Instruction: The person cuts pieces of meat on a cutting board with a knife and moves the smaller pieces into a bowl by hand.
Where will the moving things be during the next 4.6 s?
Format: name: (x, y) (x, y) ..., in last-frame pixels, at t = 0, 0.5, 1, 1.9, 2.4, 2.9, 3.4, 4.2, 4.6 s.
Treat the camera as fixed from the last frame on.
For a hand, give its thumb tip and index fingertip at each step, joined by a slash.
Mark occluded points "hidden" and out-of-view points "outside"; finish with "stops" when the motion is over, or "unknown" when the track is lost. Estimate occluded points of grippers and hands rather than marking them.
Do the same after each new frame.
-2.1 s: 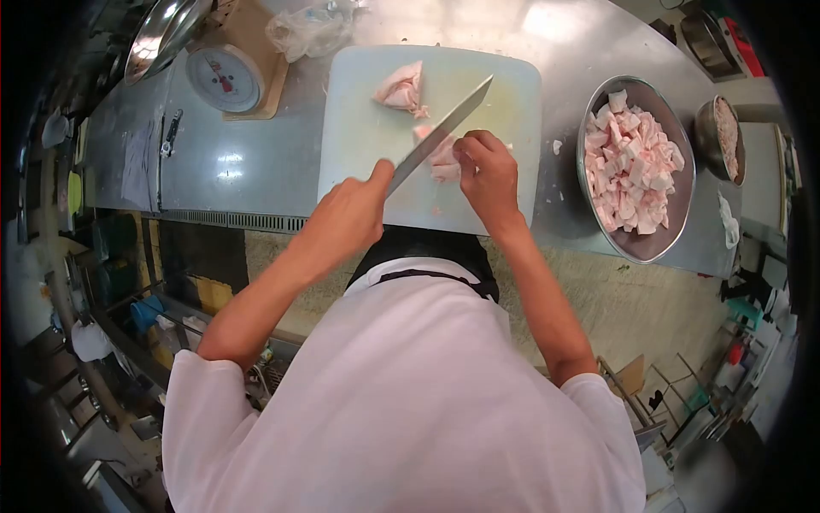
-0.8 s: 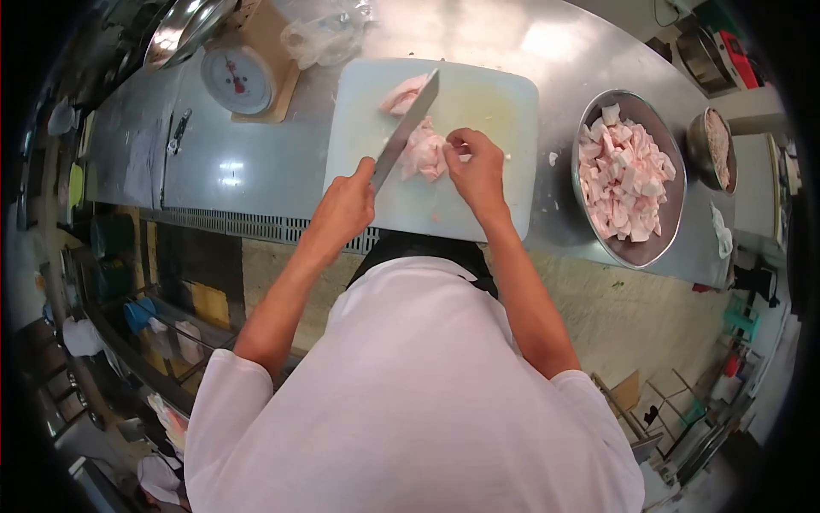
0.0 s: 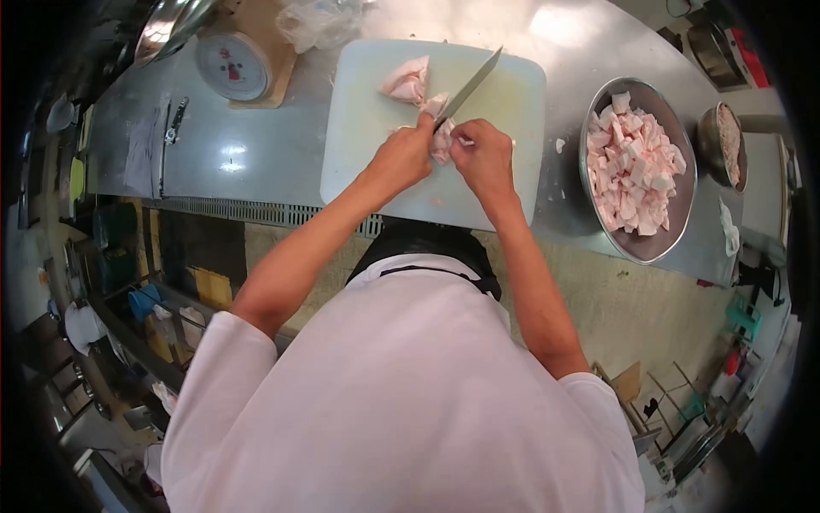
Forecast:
steel cleaver with wooden handle: (457, 100) (436, 130) (460, 100) (477, 117) (465, 138) (496, 132) (370, 89) (440, 133) (469, 110)
flat piece of fatty meat: (441, 139) (433, 136) (444, 144) (442, 131) (437, 131) (437, 131) (426, 136) (453, 146) (458, 142)
left hand: (419, 144)/(422, 126) (382, 185)/(389, 166) (428, 135)/(430, 118) (431, 166)/(442, 126) (424, 179)/(420, 164) (456, 164)/(460, 146) (357, 140)/(348, 132) (395, 191)/(394, 176) (433, 165)/(432, 152)
right hand: (458, 136)/(455, 128) (462, 138)/(462, 131) (462, 138)/(462, 131) (470, 139)/(470, 134) (500, 169)/(499, 163) (482, 177)/(479, 175) (452, 139)/(435, 115) (460, 140)/(459, 122) (463, 140)/(466, 122)

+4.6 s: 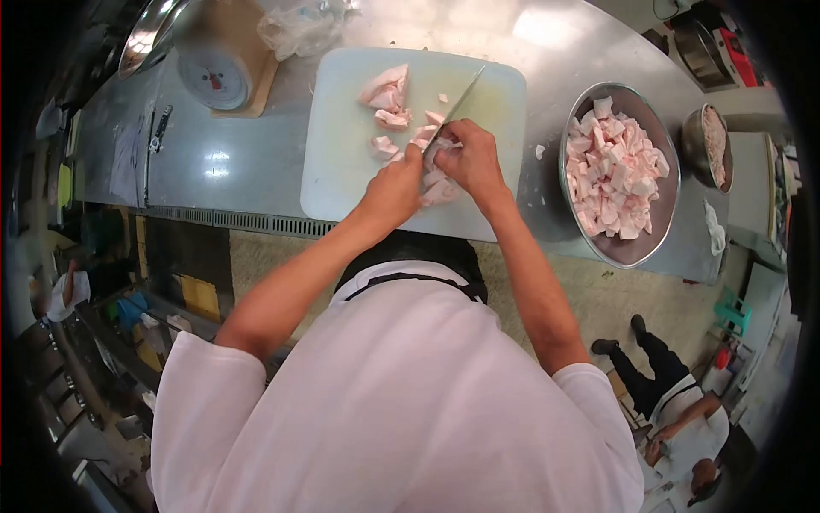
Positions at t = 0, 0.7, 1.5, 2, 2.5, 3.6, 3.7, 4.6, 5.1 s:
steel cleaver with wooden handle: (447, 119) (325, 96) (399, 162) (392, 163) (424, 155) (305, 144) (312, 156) (329, 149) (387, 125)
flat piece of fatty meat: (436, 151) (427, 133) (445, 160) (459, 151) (469, 119) hidden hidden hidden hidden
wedge-shaped chunk of fatty meat: (387, 88) (387, 88) (387, 88) (387, 88) (387, 88) (387, 88) (387, 88) (397, 117) (389, 112)
left hand: (411, 175)/(410, 162) (310, 143)/(303, 133) (359, 204)/(362, 190) (371, 197)/(376, 185) (415, 192)/(420, 178) (300, 181)/(301, 177) (308, 192)/(309, 187) (311, 198)/(308, 190) (340, 195)/(340, 179)
right hand: (441, 149)/(444, 131) (388, 155)/(377, 133) (449, 189)/(460, 132) (413, 166)/(459, 127) (437, 130)/(488, 104) (459, 138)/(453, 124) (485, 128)/(482, 115) (412, 145)/(416, 129) (406, 124)/(404, 121)

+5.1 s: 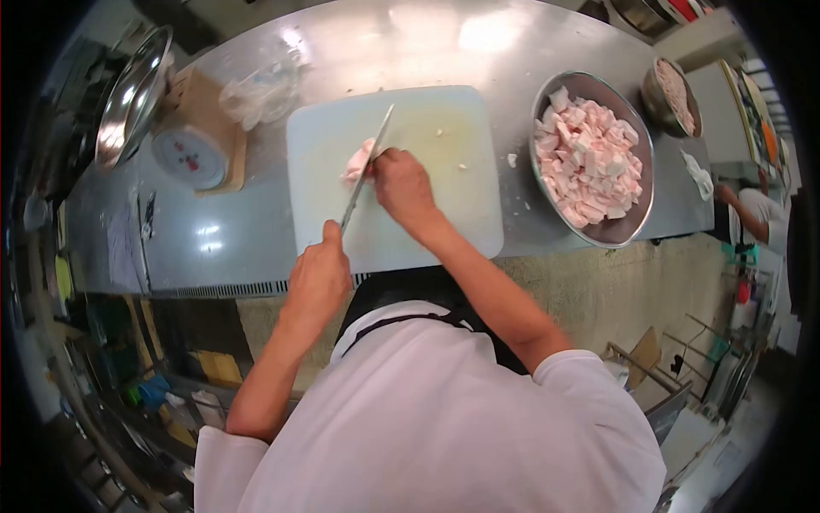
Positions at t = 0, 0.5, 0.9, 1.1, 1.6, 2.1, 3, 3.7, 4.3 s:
steel cleaver with wooden handle: (363, 177) (383, 136) (382, 138) (368, 146) (360, 188) (390, 168) (376, 183) (422, 169) (383, 198)
wedge-shaped chunk of fatty meat: (361, 162) (369, 144) (362, 160) stops
small slice of fatty meat: hidden hidden hidden (381, 181) (389, 181) (398, 177) (403, 203) (410, 196) (405, 206)
left hand: (336, 253)/(332, 238) (353, 193)/(347, 186) (353, 195)/(350, 185) (348, 187)/(343, 185) (333, 245)/(327, 241) (362, 223)/(361, 219) (350, 229)/(346, 229) (385, 215)/(382, 210) (361, 244)/(355, 230)
right hand: (380, 170)/(377, 167) (388, 151)/(383, 151) (380, 177)/(379, 177) (395, 184)/(395, 183) (399, 188)/(397, 185) (404, 187)/(403, 182) (428, 207)/(428, 203) stops

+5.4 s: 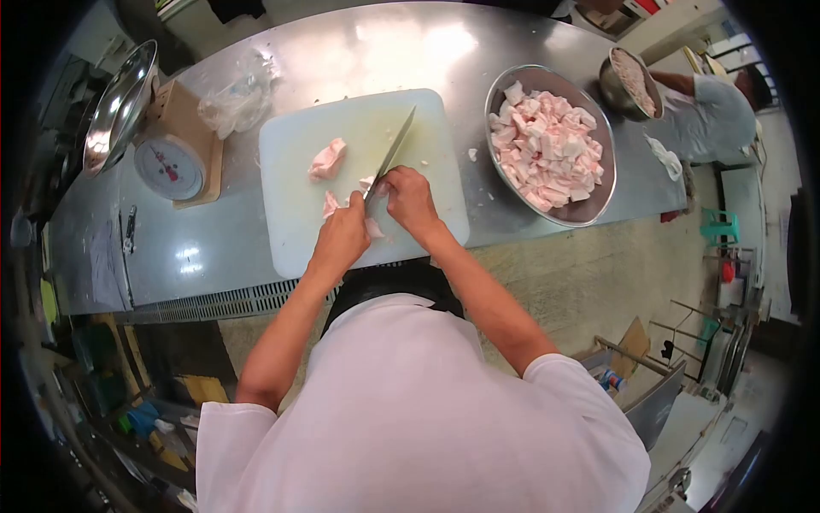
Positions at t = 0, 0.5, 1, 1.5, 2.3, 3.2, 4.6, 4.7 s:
steel cleaver with wooden handle: (387, 160) (366, 167) (337, 218) (297, 247) (329, 252) (274, 227) (350, 157) (348, 161)
wedge-shaped chunk of fatty meat: (327, 158) (327, 158) (327, 158) (327, 158) (327, 158) (327, 158) (352, 193) (353, 195)
small slice of fatty meat: (374, 190) (375, 219) (375, 219) (375, 219) (359, 214) hidden hidden hidden
left hand: (356, 215)/(357, 205) (332, 210)/(329, 202) (306, 240)/(309, 232) (253, 295)/(250, 291) (318, 292)/(321, 293) (273, 269)/(271, 277) (327, 196)/(322, 188) (323, 206)/(317, 198)
right hand: (393, 183)/(387, 182) (428, 191)/(460, 148) (376, 202)/(355, 183) (393, 171)/(386, 155) (346, 223)/(362, 183) (352, 147)/(321, 132) (366, 207)/(363, 200) (369, 206)/(367, 200)

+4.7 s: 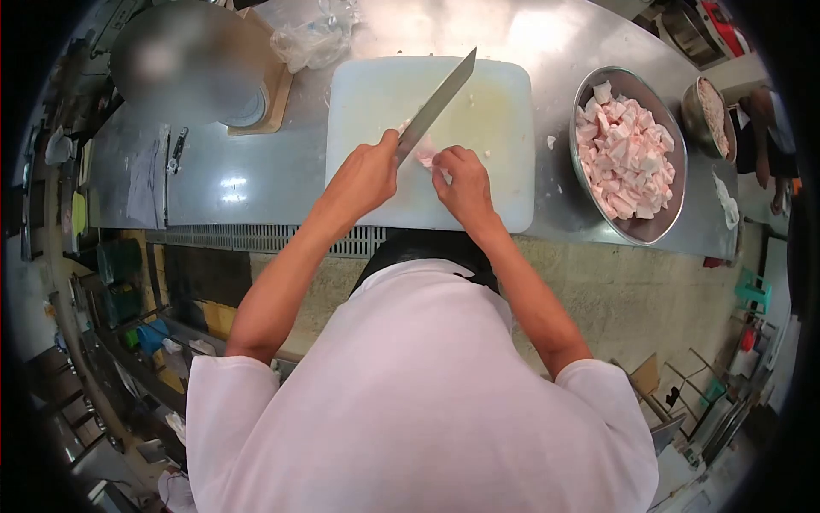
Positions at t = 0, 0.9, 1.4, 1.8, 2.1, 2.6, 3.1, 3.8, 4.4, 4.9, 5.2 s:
steel cleaver with wooden handle: (429, 115) (446, 114) (448, 141) (457, 122) (454, 112) (379, 102) (362, 141) (382, 158) (378, 167) stops
wedge-shaped chunk of fatty meat: (424, 153) (431, 161) (427, 160) (441, 149) (425, 177) (399, 170) (480, 132) hidden hidden hidden hidden
left hand: (393, 155)/(388, 146) (410, 143)/(408, 133) (398, 187)/(405, 166) (416, 161)/(416, 149) (428, 139)/(423, 131) (343, 145)/(340, 138) (341, 186)/(340, 171) (354, 199)/(351, 185) (346, 216)/(342, 179) (346, 220)/(344, 185) (341, 219)/(342, 199)
right hand: (438, 167)/(438, 160) (444, 169)/(442, 163) (443, 165)/(442, 163) (455, 141)/(454, 141) (437, 165)/(433, 163) (390, 181)/(395, 145) (461, 125)/(468, 128) (620, 167)/(657, 139) (625, 166)/(648, 143) (617, 153)/(633, 138) (576, 147)/(581, 127)

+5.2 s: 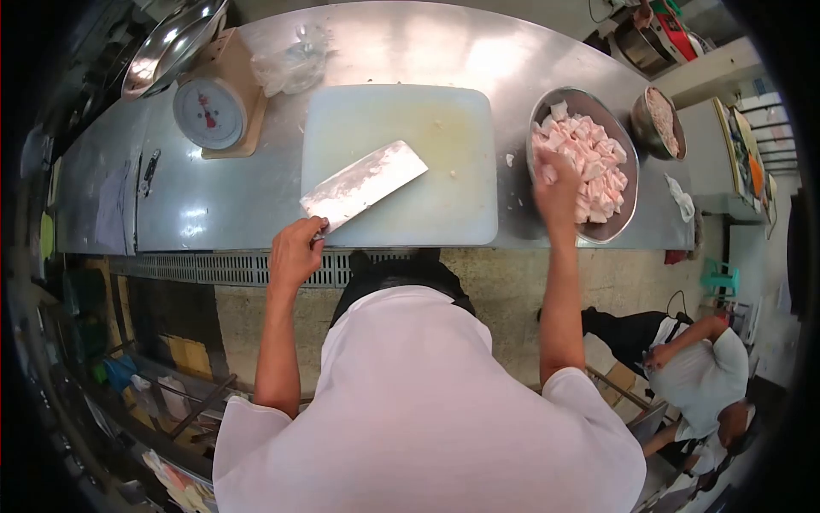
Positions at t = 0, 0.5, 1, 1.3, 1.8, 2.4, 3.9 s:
steel cleaver with wooden handle: (356, 191) (362, 185) (368, 185) (363, 190) (402, 172) (545, 154) (279, 249)
left hand: (319, 239)/(321, 219) (334, 239)/(331, 222) (345, 244)/(338, 228) (336, 245)/(331, 229) (359, 233)/(360, 217) (521, 163)/(512, 179) (273, 285)/(270, 272)
right hand: (536, 161)/(540, 143) (478, 177)/(475, 169) (499, 167)/(497, 164) (508, 182)/(503, 177) (591, 201)/(594, 190) (615, 254)/(620, 250) (281, 246)/(273, 241)

